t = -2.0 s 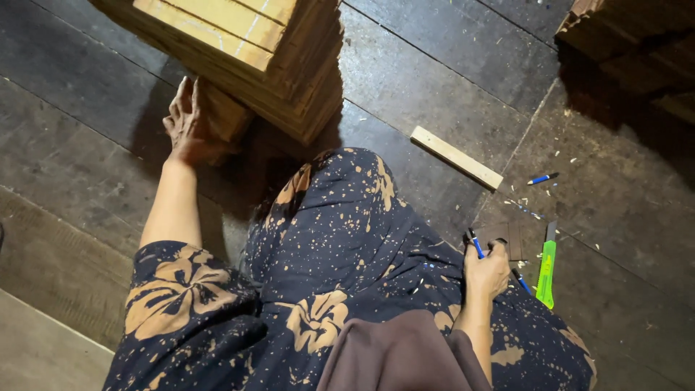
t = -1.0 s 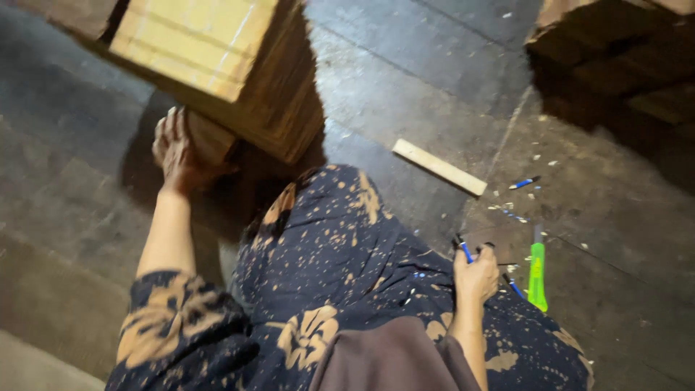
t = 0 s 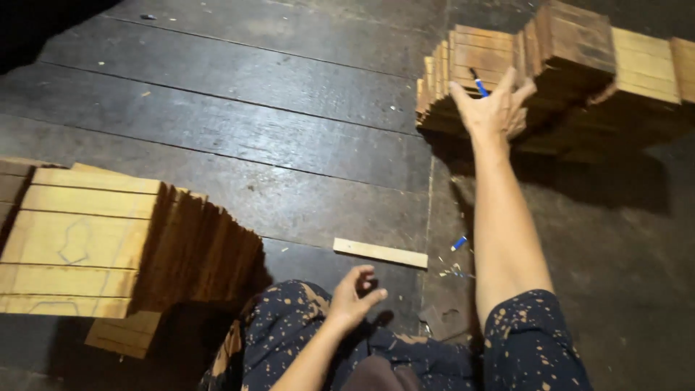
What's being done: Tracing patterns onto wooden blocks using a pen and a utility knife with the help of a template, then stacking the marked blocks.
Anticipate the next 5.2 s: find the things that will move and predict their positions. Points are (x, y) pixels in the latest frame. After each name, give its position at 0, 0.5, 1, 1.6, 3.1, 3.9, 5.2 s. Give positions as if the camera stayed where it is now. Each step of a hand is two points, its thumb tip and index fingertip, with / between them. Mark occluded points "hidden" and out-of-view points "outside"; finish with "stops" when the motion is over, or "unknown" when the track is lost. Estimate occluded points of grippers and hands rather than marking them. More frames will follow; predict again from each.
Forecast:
blue pencil: (481, 87) (477, 82) (493, 221) (417, 328) (469, 311) (402, 302) (465, 335)
brown cut-out template: (446, 316) (446, 316) (446, 316) (446, 316) (465, 305) (400, 288) (408, 288)
grooved wooden block: (483, 56) (484, 56) (491, 147) (403, 294) (402, 290) (402, 284) (408, 290)
left hand: (381, 295)/(372, 271) (388, 298)/(376, 274) (385, 287)/(371, 268) (392, 291)/(381, 271) (382, 301)/(378, 281) (379, 297)/(377, 279) (416, 325)/(424, 318)
right hand: (453, 86)/(510, 68) (459, 84)/(495, 79) (544, 175)/(488, 168) (387, 330)/(418, 307) (444, 317)/(483, 308) (382, 306)/(419, 285) (474, 329)/(464, 330)

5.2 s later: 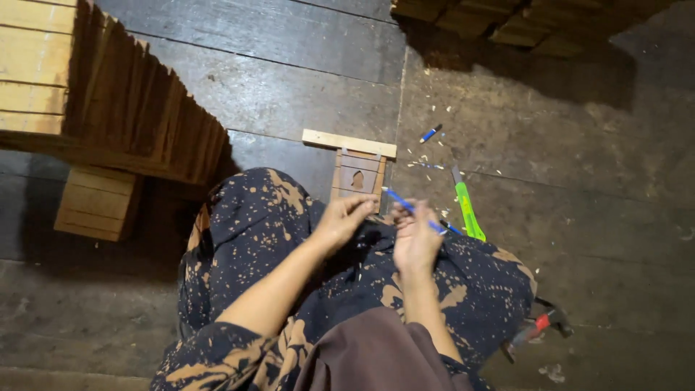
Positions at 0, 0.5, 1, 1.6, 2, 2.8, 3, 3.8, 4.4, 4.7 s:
blue pencil: (413, 210) (352, 216) (367, 206) (366, 216) (363, 223) (366, 229) (371, 230) (357, 218) (363, 226) (364, 226)
green utility knife: (467, 206) (460, 193) (462, 173) (394, 210) (386, 239) (399, 238) (408, 241) (396, 237) (386, 234) (394, 236)
left hand: (368, 203)/(376, 198) (350, 192)/(358, 193) (368, 209)/(375, 202) (367, 218)/(375, 211) (366, 224)/(371, 218) (372, 232)/(383, 225) (378, 233)/(389, 225) (352, 222)/(359, 211) (367, 225)/(377, 217) (367, 226)/(379, 219)
right hand: (422, 203)/(412, 205) (445, 216)/(454, 195) (454, 188)/(465, 169) (390, 211)/(391, 187) (375, 232)/(377, 205) (380, 233)/(380, 211) (388, 235)/(388, 213) (461, 228)/(462, 205) (370, 229)/(371, 204) (374, 229)/(376, 206)

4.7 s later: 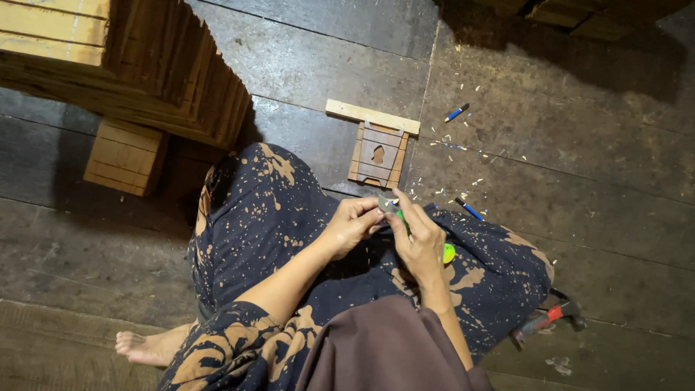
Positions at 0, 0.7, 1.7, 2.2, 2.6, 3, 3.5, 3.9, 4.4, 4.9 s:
blue pencil: (378, 210) (380, 215) (371, 204) (361, 202) (370, 200) (365, 200) (352, 198) (361, 190) stops
green utility knife: (408, 222) (424, 231) (395, 217) (404, 214) (410, 213) (387, 210) (385, 208) (383, 206) stops
left hand: (381, 210)/(394, 203) (385, 214)/(396, 209) (371, 203)/(383, 196) (357, 199)/(370, 192) (366, 197)/(376, 186) (365, 198)/(374, 189) (349, 194)/(360, 187) (360, 189)/(367, 181) (362, 196)/(370, 192) (357, 193)/(365, 188)
right hand: (389, 214)/(392, 190) (397, 217)/(399, 194) (379, 211)/(381, 185) (476, 203)/(478, 186) (395, 203)/(394, 182) (370, 206)/(370, 182) (460, 192)/(462, 176) (397, 199)/(399, 178) (368, 202)/(369, 179) (419, 192)/(416, 177)

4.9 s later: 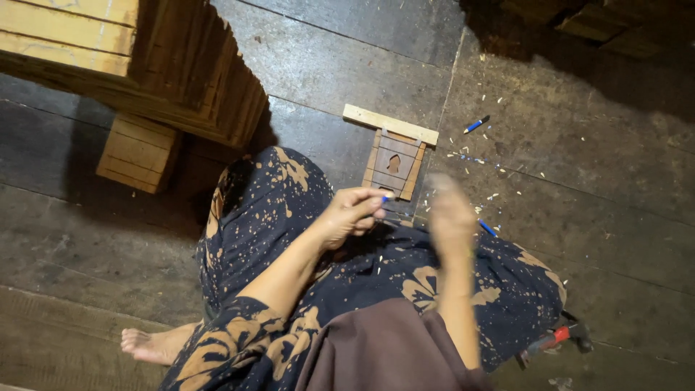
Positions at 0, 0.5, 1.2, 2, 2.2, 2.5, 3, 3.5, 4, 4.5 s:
blue pencil: (381, 200) (372, 202) (368, 201) (370, 203) (367, 200) (359, 218) (379, 220) (435, 185) (425, 174) (430, 201)
green utility knife: (404, 208) (408, 207) (413, 210) (418, 214) (473, 213) (476, 197) stops
left hand: (377, 198)/(384, 193) (372, 191)/(379, 184) (366, 190)/(376, 186) (369, 192)/(378, 188) (368, 190)/(377, 183) (364, 186)/(372, 179) (366, 186)/(373, 181) (381, 186)/(387, 155) (381, 185)/(383, 150) (379, 185)/(382, 150)
right hand: (439, 200)/(438, 185) (398, 203)/(399, 178) (424, 196)/(421, 178) (396, 197)/(391, 178) (443, 182)/(447, 164) (449, 185)/(470, 166) (368, 219)/(370, 201) (424, 178)/(432, 174) (414, 170)/(418, 164) (420, 194)/(423, 189)

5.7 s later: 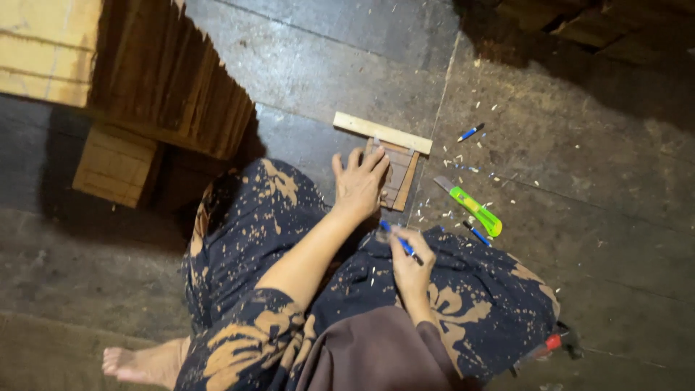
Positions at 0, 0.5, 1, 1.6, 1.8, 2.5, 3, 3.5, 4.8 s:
blue pencil: (402, 242) hidden hidden (352, 240) (359, 228) (369, 237) (433, 175) (406, 157) (426, 165)
left hand: (382, 189)/(386, 158) (397, 124)/(402, 114) (386, 126)/(405, 97) (385, 132)/(406, 90) (386, 131)/(406, 89) (387, 147)/(401, 93) (371, 190)/(380, 159) (365, 188)/(378, 158) (368, 181)/(379, 157)
right hand: (390, 235)/(390, 229) (370, 191)/(367, 187) (364, 172)/(372, 153) (359, 223)/(357, 218) (362, 207)/(359, 200) (364, 226)/(358, 220) (420, 169)/(426, 162) (394, 150)/(396, 145) (414, 162)/(414, 158)

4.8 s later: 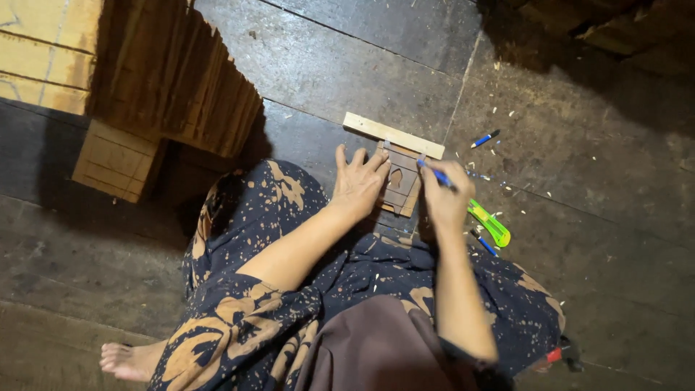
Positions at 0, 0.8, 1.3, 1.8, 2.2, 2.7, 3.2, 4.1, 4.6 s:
blue pencil: (438, 175) (387, 237) (387, 236) (412, 240) (413, 200) (415, 199) (416, 201) (397, 199) (397, 197)
right hand: (425, 171)/(426, 167) (380, 226)/(376, 221) (382, 227)/(378, 220) (404, 229)/(402, 227) (405, 188)/(405, 186) (401, 191)/(403, 188) (400, 193)/(402, 189) (395, 197)/(391, 185) (393, 189)/(392, 182)

